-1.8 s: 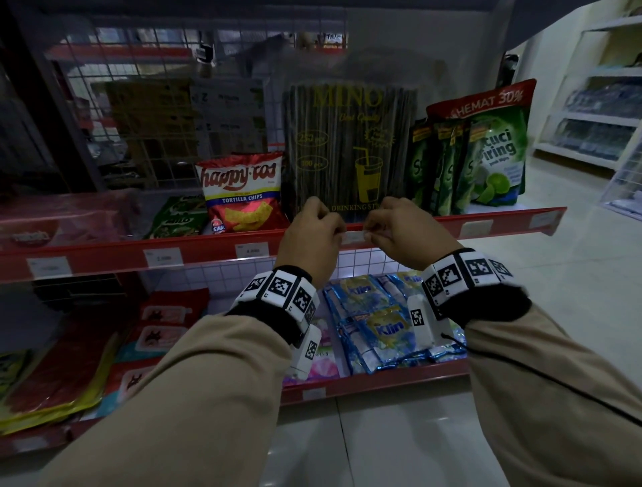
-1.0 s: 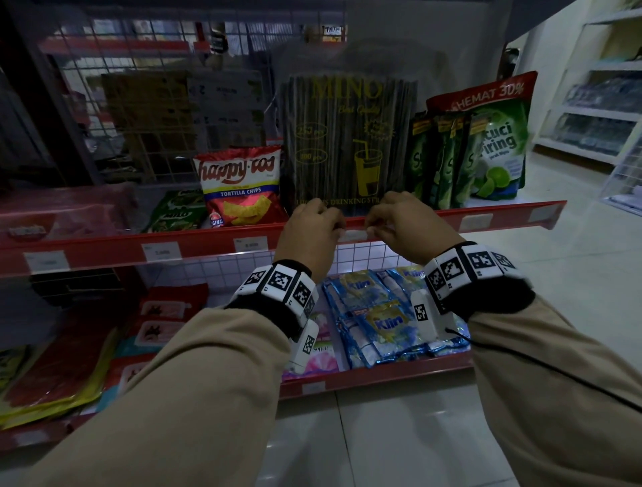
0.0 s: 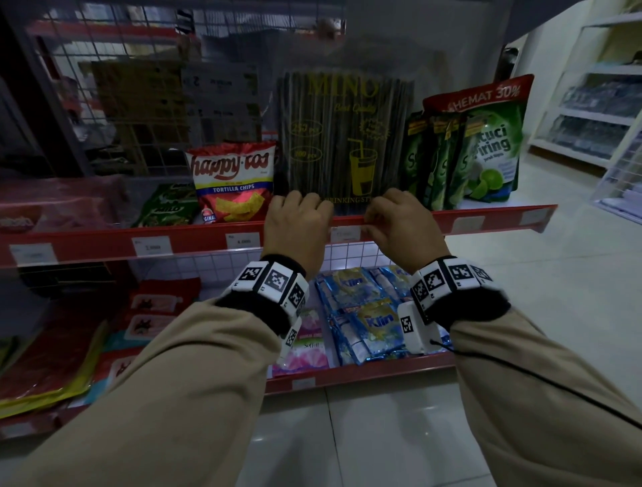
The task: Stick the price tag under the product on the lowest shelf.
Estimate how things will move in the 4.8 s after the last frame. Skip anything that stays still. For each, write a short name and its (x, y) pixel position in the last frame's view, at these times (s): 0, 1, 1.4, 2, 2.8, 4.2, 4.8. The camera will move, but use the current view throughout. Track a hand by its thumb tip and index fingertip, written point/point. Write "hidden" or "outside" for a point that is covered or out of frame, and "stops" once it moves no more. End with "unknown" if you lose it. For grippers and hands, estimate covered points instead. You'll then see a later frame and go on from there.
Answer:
cream price tag: (467, 224) (467, 224) (467, 224) (467, 224) (472, 222) (485, 214) (490, 222)
left hand: (318, 229)/(319, 222) (330, 233)/(331, 211) (409, 246)/(406, 211) (462, 243)/(457, 207) (459, 233)/(459, 213) (477, 209)/(464, 213) (493, 219)/(469, 221)
right hand: (367, 228)/(370, 219) (398, 244)/(404, 242) (475, 244)/(476, 231) (491, 232)/(499, 214) (485, 226)/(479, 214) (486, 205)/(481, 202) (483, 215)/(478, 206)

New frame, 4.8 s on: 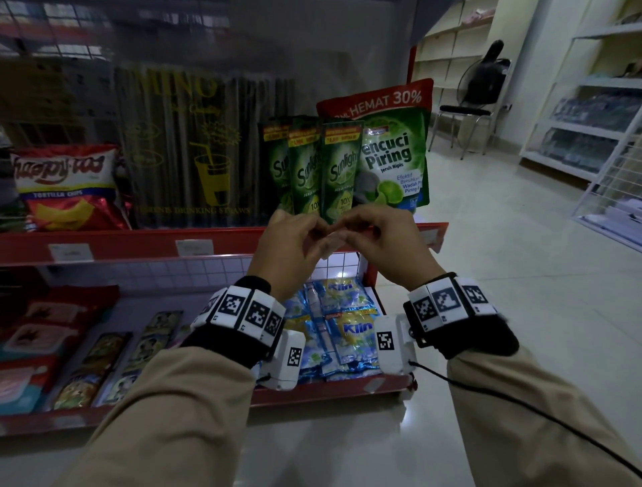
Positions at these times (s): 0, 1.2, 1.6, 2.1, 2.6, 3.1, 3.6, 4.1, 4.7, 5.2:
white price tag: (429, 237) (429, 237) (429, 237) (429, 237) (422, 238) (415, 239) (402, 240) (404, 217) (410, 224) (402, 239)
left hand: (343, 238)/(330, 239) (312, 236)/(306, 230) (313, 237)/(306, 232) (313, 234)/(303, 231) (311, 235)/(304, 229) (381, 262)/(386, 225) (386, 242)/(391, 230) (398, 222)/(388, 207) (403, 235)/(396, 221) (388, 236)/(396, 227)
right hand: (344, 233)/(338, 222) (345, 239)/(344, 229) (340, 241)/(339, 232) (342, 241)/(339, 234) (384, 246)/(384, 233) (427, 235)/(421, 228) (418, 237)/(412, 231) (413, 226)/(416, 208) (433, 218)/(426, 216) (420, 236)/(417, 228)

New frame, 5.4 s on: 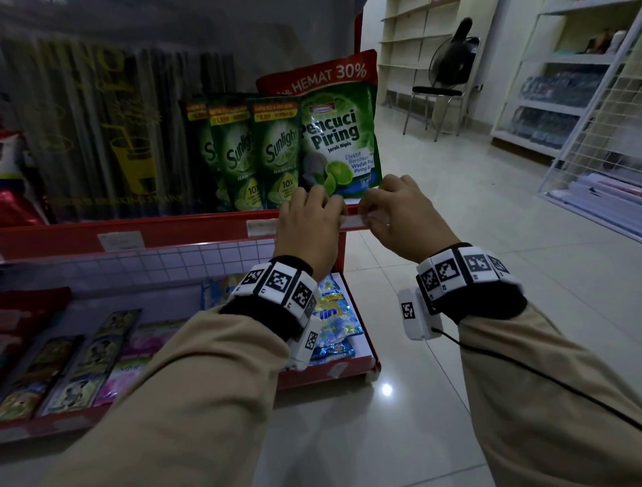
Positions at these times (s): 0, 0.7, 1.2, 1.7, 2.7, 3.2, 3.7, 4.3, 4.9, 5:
small white price tag: (337, 370) (337, 370) (337, 370) (337, 370) (337, 370) (334, 370) (332, 371) (321, 378) (287, 369) (280, 373)
left hand: (334, 215)/(337, 211) (339, 214)/(333, 212) (326, 260)/(331, 227) (324, 381)/(330, 351) (315, 401)/(320, 366) (307, 398)/(318, 369) (315, 372)/(317, 366) (308, 372)/(308, 376) (260, 384)/(263, 374) (258, 380)/(262, 371)
right hand: (367, 218)/(362, 208) (368, 218)/(367, 207) (374, 238)/(372, 223) (371, 358)/(371, 345) (359, 377)/(365, 365) (345, 366)/(343, 359) (329, 364)/(328, 348) (319, 382)/(320, 360) (292, 368)/(289, 356) (288, 372)/(284, 361)

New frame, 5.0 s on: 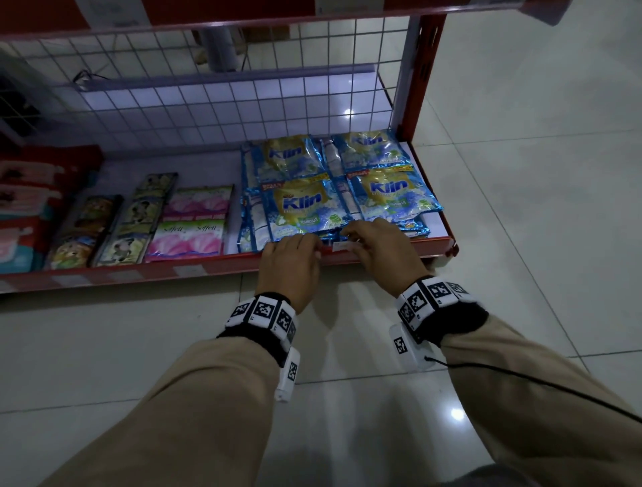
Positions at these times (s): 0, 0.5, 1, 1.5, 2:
small white price tag: (341, 246) (339, 257) stops
left hand: (315, 251)/(319, 244) (320, 255)/(322, 249) (323, 260)/(321, 254) (313, 262)/(321, 254) (308, 270)/(323, 248)
right hand: (350, 246)/(346, 234) (352, 256)/(352, 249) (354, 255)/(353, 252) (355, 256)/(353, 254) (365, 260)/(354, 252)

